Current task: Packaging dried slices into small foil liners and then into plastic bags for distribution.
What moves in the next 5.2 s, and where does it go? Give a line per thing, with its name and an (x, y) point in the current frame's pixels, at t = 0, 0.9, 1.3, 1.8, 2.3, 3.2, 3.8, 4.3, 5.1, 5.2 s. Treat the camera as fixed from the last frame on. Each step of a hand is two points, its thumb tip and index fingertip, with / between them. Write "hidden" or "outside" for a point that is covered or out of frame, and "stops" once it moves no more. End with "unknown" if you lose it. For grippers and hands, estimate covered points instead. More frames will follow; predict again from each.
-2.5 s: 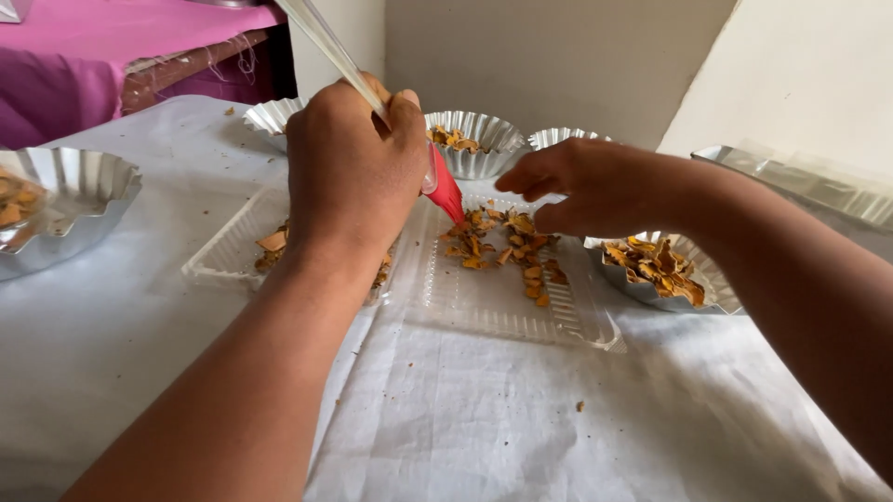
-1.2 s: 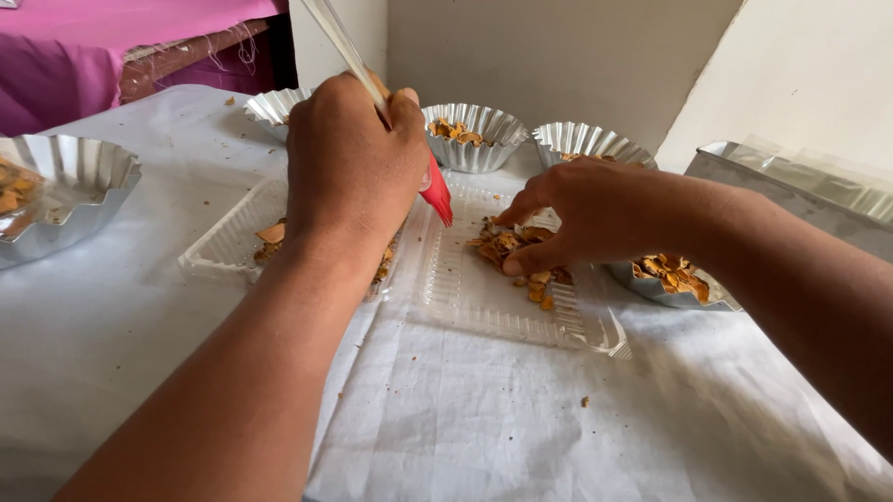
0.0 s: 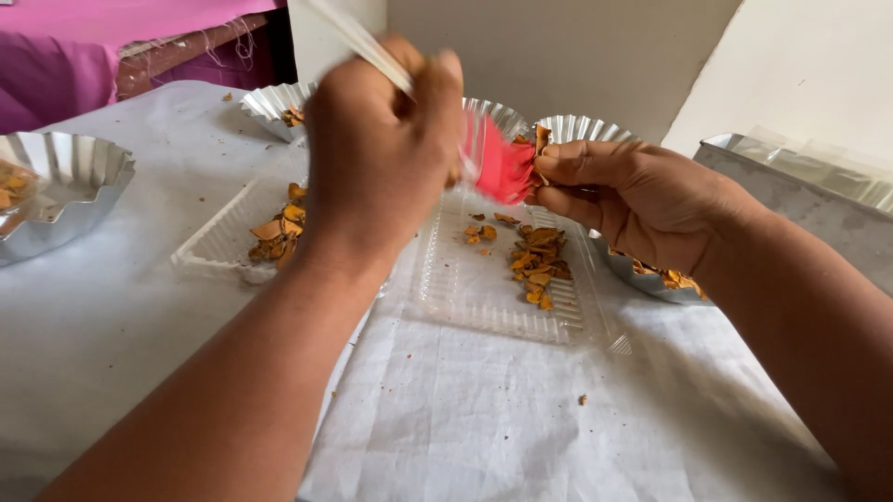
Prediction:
red silicone brush with clear handle: (435, 109) (427, 112) (426, 114) (425, 114) (426, 90) (443, 116) (430, 125) (432, 132) (427, 129) (424, 129)
pinch of dried orange slices: hidden (536, 248) (533, 251) (515, 234) (536, 161) hidden hidden hidden hidden hidden
left hand: (429, 46)/(424, 122) (436, 69)/(430, 130) (434, 78)/(413, 144) (437, 69)/(418, 134) (453, 48)/(432, 118) (452, 68)/(421, 128) (437, 85)/(412, 135) (447, 102)/(421, 160) (431, 97)/(412, 145) (432, 96)/(412, 144)
right hand: (554, 167)/(541, 164) (604, 216)/(601, 202) (524, 284)/(527, 245) (529, 238)/(520, 234) (551, 156)/(541, 159) (520, 274)/(535, 225) (578, 284)/(538, 258) (541, 228)/(496, 203) (519, 275)/(512, 212) (502, 294)/(501, 220)

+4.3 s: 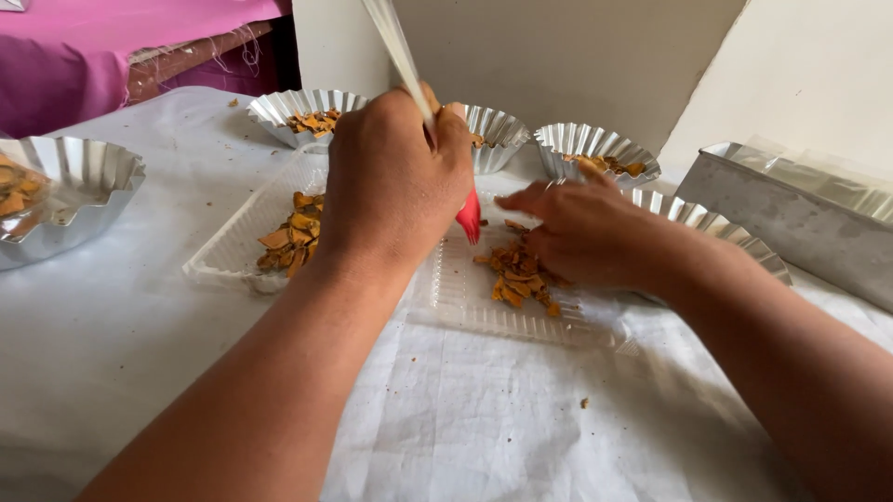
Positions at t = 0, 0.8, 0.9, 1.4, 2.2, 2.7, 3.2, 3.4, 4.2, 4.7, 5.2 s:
red silicone brush with clear handle: (435, 139) (430, 136) (428, 135) (429, 137) (450, 119) (459, 105) (523, 197) (486, 165) (458, 138) (444, 129) (388, 93)
pinch of dried orange slices: (519, 268) (519, 268) (519, 268) (510, 261) (550, 153) (559, 164) (664, 183) (681, 220) hidden hidden hidden
left hand: (450, 110)/(424, 167) (435, 104)/(416, 152) (435, 103)/(416, 150) (436, 104)/(411, 154) (452, 49)/(437, 113) (469, 59)/(452, 119) (563, 181)/(528, 222) (526, 150)/(486, 196) (492, 112)/(465, 160) (458, 97)/(443, 154) (389, 41)/(389, 88)
right hand: (542, 234)/(497, 209) (519, 280)/(513, 218) (503, 299)/(502, 225) (521, 256)/(510, 272) (573, 148)/(557, 144) (570, 152)/(556, 150) (668, 177)/(660, 170) (675, 207)/(661, 208) (590, 192)/(578, 190) (555, 281)/(535, 295) (454, 244)/(478, 209)

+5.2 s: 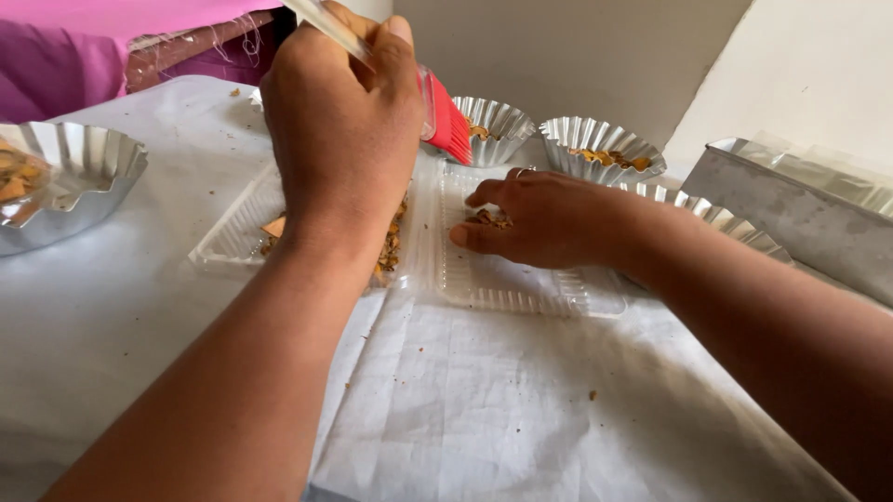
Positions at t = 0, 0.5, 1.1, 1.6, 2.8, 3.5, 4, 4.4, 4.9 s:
red silicone brush with clear handle: (391, 78) (398, 86) (402, 88) (406, 69) (413, 114) stops
pinch of dried orange slices: (488, 219) (508, 228) (494, 242) (519, 177) (585, 152) hidden hidden hidden hidden
left hand: (392, 24)/(392, 73) (401, 34)/(405, 73) (404, 40)/(404, 87) (421, 20)/(423, 72) (438, 88)/(419, 126) (434, 112)/(401, 151) (428, 122)/(409, 141) stops
right hand: (455, 235)/(479, 201) (498, 227)/(505, 241) (508, 242)/(492, 254) (527, 179)/(516, 175) (594, 158)/(574, 158) (529, 204)/(475, 210) (525, 197)/(504, 202) (521, 256)/(515, 232) (490, 241)/(477, 226)

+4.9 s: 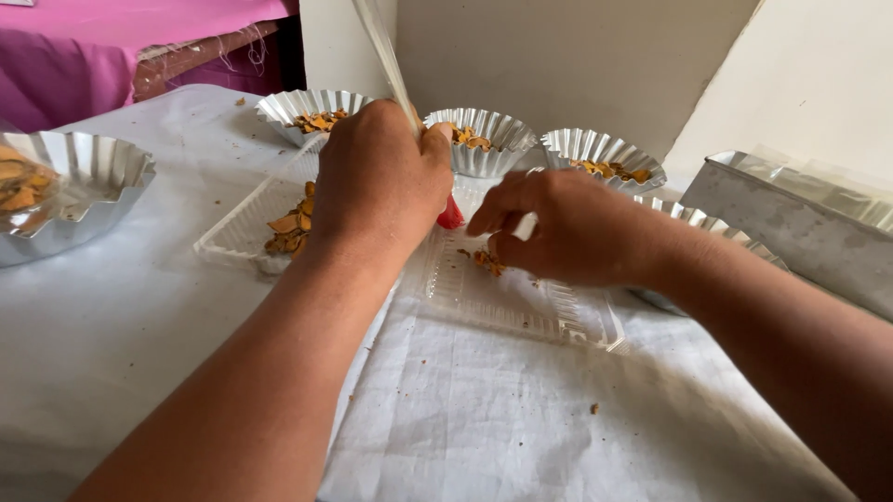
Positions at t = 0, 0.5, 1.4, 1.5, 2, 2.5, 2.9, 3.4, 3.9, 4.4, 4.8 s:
red silicone brush with clear handle: (417, 131) (415, 133) (420, 137) (418, 138) (427, 130) (474, 120) (489, 163) (418, 99) (420, 111) (446, 99) (398, 73)
pinch of dried orange slices: (491, 262) (491, 262) (503, 259) (499, 258) (505, 239) (567, 166) hidden hidden hidden hidden hidden
left hand: (428, 135)/(412, 150) (427, 135)/(406, 150) (433, 132)/(405, 171) (432, 131)/(407, 172) (443, 104)/(420, 159) (488, 62)/(459, 124) (508, 128)/(481, 177) (432, 54)/(426, 115) (427, 71)/(414, 124) (446, 32)/(442, 92) (395, 17)/(402, 84)
right hand: (494, 255)/(481, 239) (505, 249)/(498, 232) (514, 262)/(488, 266) (499, 265)/(485, 268) (512, 233)/(502, 240) (580, 155)/(572, 151) (696, 224)/(672, 226) (547, 216)/(543, 211) (500, 258)/(489, 273) (561, 150)/(558, 145) (655, 136)/(648, 131)

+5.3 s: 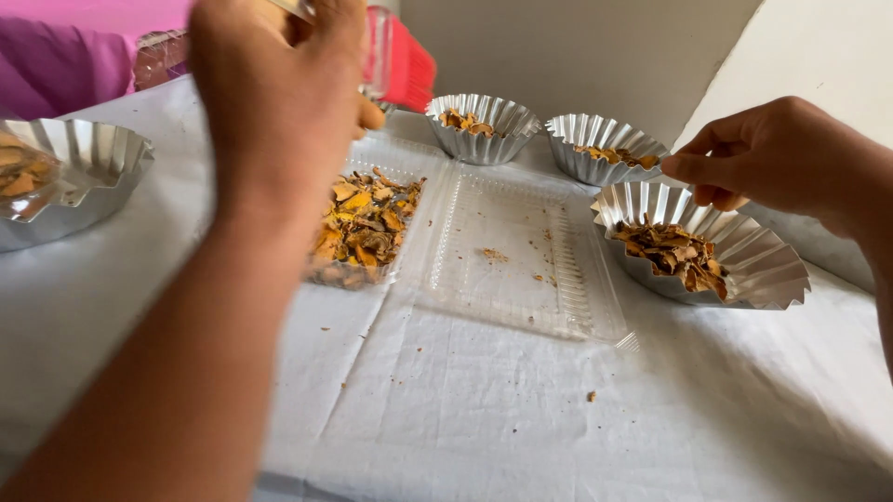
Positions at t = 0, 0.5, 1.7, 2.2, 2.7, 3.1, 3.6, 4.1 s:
red silicone brush with clear handle: (349, 45) (328, 174) (358, 239) stops
fluted foil liner with dried slices: (698, 248) (698, 248) (698, 248) (717, 242) (511, 195) (500, 198) stops
small clear plastic bag: hidden hidden hidden hidden (693, 82) (694, 122) (796, 62) (798, 104)
left hand: outside/(337, 66) (362, 187)/(387, 169) (572, 300)/(491, 291) (641, 259)/(662, 297) (527, 250)/(545, 269) (587, 196)/(632, 111) (739, 116)/(728, 124) (763, 202)/(803, 94)

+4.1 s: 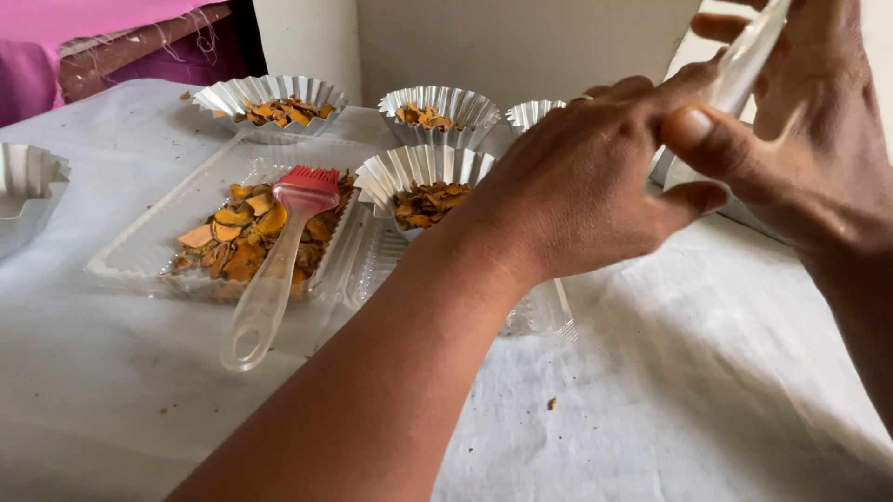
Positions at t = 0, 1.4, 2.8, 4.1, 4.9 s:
small clear plastic bag: (737, 77) (687, 123) (668, 156) (652, 139) (650, 131)
left hand: (708, 185)/(742, 66) (706, 39)/(612, 136) (673, 97)/(641, 126) (620, 155)/(644, 155) (467, 90)/(488, 117)
right hand: (686, 123)/outside (612, 168)/outside (698, 31)/(705, 108) (583, 222)/(630, 22) (615, 193)/(613, 103)

